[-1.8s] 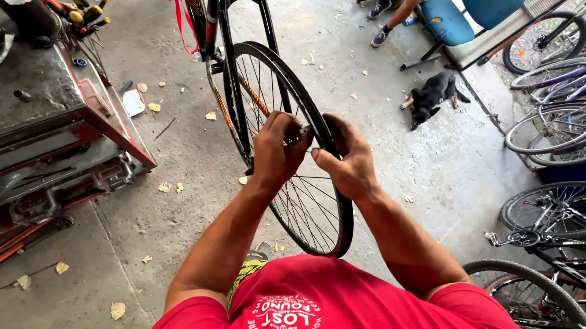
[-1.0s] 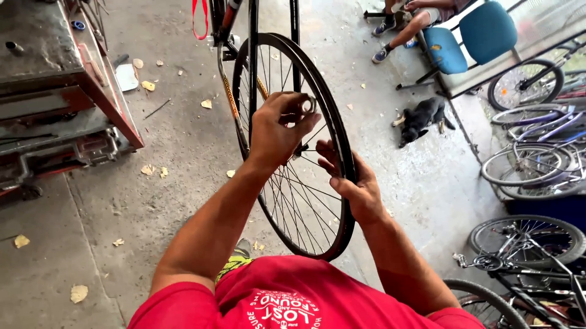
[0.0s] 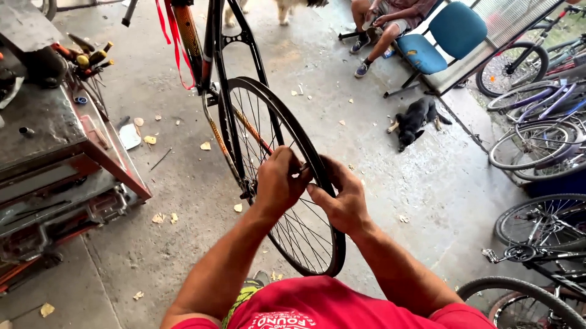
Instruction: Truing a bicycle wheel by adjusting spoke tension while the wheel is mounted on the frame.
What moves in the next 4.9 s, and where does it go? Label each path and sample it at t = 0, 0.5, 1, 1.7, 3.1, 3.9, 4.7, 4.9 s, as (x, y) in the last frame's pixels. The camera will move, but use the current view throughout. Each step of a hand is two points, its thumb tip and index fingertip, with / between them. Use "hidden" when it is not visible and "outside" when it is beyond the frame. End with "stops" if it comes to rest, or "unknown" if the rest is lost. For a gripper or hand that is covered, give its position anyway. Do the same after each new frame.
black spoked bicycle wheel without tire: (279, 176) (281, 178) (278, 178) (272, 173) (280, 177) (291, 172) (274, 170) (271, 171)
small round metal spoke wrench: (301, 170) (301, 167) (304, 174) (299, 183) (301, 170) (283, 168) (296, 172) (298, 172)
left hand: (310, 169)/(296, 169) (309, 178)/(298, 162) (310, 182)/(300, 173) (307, 184)/(296, 179) (303, 181)/(304, 167) (292, 172)/(280, 151) (308, 178)/(301, 177) (312, 178)/(301, 177)
right hand: (309, 189)/(318, 159) (304, 197)/(309, 149) (309, 197)/(320, 157) (314, 205)/(310, 171) (309, 200)/(314, 162) (302, 199)/(305, 153) (304, 206)/(301, 164) (305, 205)/(299, 176)

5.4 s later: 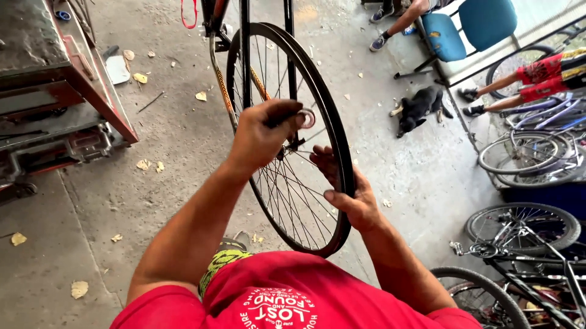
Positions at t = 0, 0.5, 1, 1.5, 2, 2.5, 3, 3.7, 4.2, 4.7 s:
black spoked bicycle wheel without tire: (287, 143) (288, 144) (296, 148) (298, 146) (306, 137) (301, 135) (293, 138) (288, 140) (285, 140) (292, 144)
small round metal spoke wrench: (306, 119) (314, 115) (317, 131) (322, 152) (315, 148) (314, 147) (319, 149) (294, 116) (311, 108) (315, 117)
left hand: (307, 121)/(303, 112) (313, 110)/(312, 106) (317, 151)/(325, 126) (320, 167)/(328, 151) (319, 151)/(315, 146) (319, 161)/(317, 151) (325, 152)/(319, 147) (310, 129)/(298, 118) (319, 125)/(316, 102) (311, 130)/(318, 108)
right hand: (323, 194)/(325, 149) (325, 205)/(328, 159) (319, 177)/(336, 128) (324, 169)/(335, 130) (322, 175)/(341, 143) (324, 183)/(333, 138) (320, 174)/(339, 139) (331, 185)/(326, 150) (333, 191)/(329, 156) (328, 197)/(327, 161)

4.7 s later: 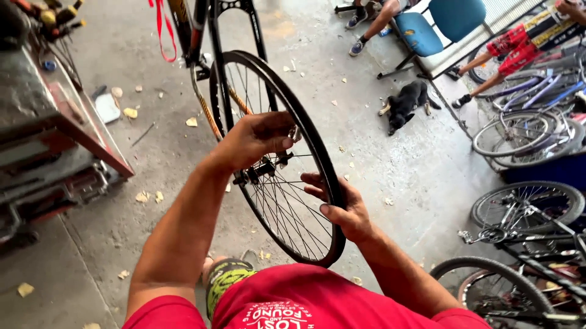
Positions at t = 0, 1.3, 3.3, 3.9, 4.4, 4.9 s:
black spoked bicycle wheel without tire: (277, 162) (296, 157) hidden (291, 250) (278, 170) (272, 174)
small round metal spoke wrench: (295, 133) (274, 152) hidden hidden (307, 99) (283, 58)
left hand: (293, 146)/(297, 124) (286, 151)/(277, 145) unknown
right hand: (318, 208)/(313, 173) (306, 183)/(309, 139) unknown

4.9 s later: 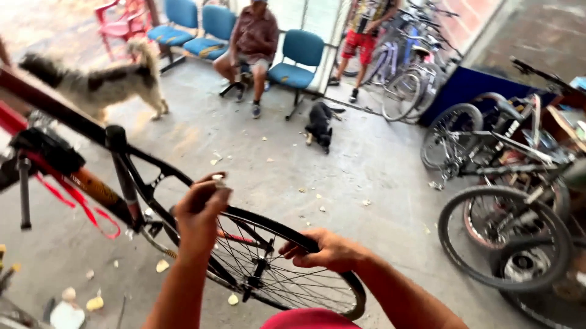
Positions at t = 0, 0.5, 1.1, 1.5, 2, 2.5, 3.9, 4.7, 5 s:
black spoked bicycle wheel without tire: (267, 263) (259, 259) (257, 266) (262, 267) (264, 267) (271, 262) (312, 259) (304, 261) (310, 259)
small round metal spoke wrench: (219, 180) (243, 239) (266, 237) (267, 237) (267, 237) (269, 236) hidden hidden hidden
left hand: (228, 193)/(227, 187) (253, 243)/(237, 240) (279, 237)/(264, 232) (279, 239)/(269, 237) (280, 236)/(269, 236) (278, 247)/(265, 236) (276, 256)/(268, 254) (273, 258)/(262, 262) (279, 262)/(275, 260)
right hand: (296, 263)/(283, 251) (303, 266)/(293, 252) (307, 266)/(299, 256) (309, 267)/(300, 257) (307, 270)/(298, 258) (309, 271)/(299, 262) (331, 266)/(289, 228) (308, 270)/(289, 232) (319, 273)/(286, 229)

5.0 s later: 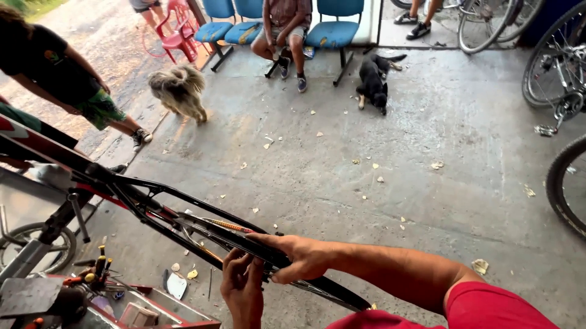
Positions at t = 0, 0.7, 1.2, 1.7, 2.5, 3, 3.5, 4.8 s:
black spoked bicycle wheel without tire: (270, 263) (234, 271) (233, 275) (238, 277) (244, 272) (246, 272) (242, 270) (235, 275)
small round metal spoke wrench: hidden (218, 256) (223, 242) (223, 240) (245, 247) (249, 244) (236, 245) (245, 248)
left hand: (256, 261)/(256, 258) (230, 255)/(215, 258) (235, 241)/(219, 237) (231, 246)/(225, 239) (246, 257)/(247, 237) (260, 243)/(246, 244) (246, 249)/(243, 250) (261, 251)/(252, 256)
right hand: (277, 277)/(245, 233) (281, 287)/(252, 247) (287, 293)/(258, 252) (293, 296)/(264, 253) (264, 266)/(245, 232) (257, 266)/(243, 231) (261, 272)/(246, 225) (272, 278)/(249, 246)

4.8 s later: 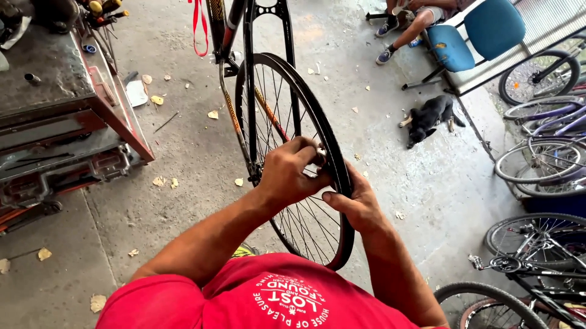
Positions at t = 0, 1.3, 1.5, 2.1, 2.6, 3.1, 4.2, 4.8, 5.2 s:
black spoked bicycle wheel without tire: (293, 163) (286, 170) (287, 171) (292, 169) (290, 165) (288, 159) (281, 160) (290, 168) (291, 167)
small round metal spoke wrench: (320, 151) (320, 154) (318, 157) (319, 155) (317, 152) (318, 155) (303, 128) (308, 144) (308, 141)
left hand: (331, 167)/(320, 163) (330, 169)/(311, 156) (326, 164)/(310, 159) (319, 179)/(323, 157) (321, 155)/(313, 150) (330, 173)/(320, 165) (314, 139)/(306, 118) (319, 154)/(311, 147) (315, 154)/(311, 149)
right hand: (325, 197)/(326, 153) (315, 174)/(331, 146) (325, 175)/(335, 153) (324, 181)/(333, 141) (323, 172)/(332, 145) (321, 188)/(333, 144) (321, 204)/(320, 168) (318, 178)/(339, 137) (315, 180)/(332, 137)

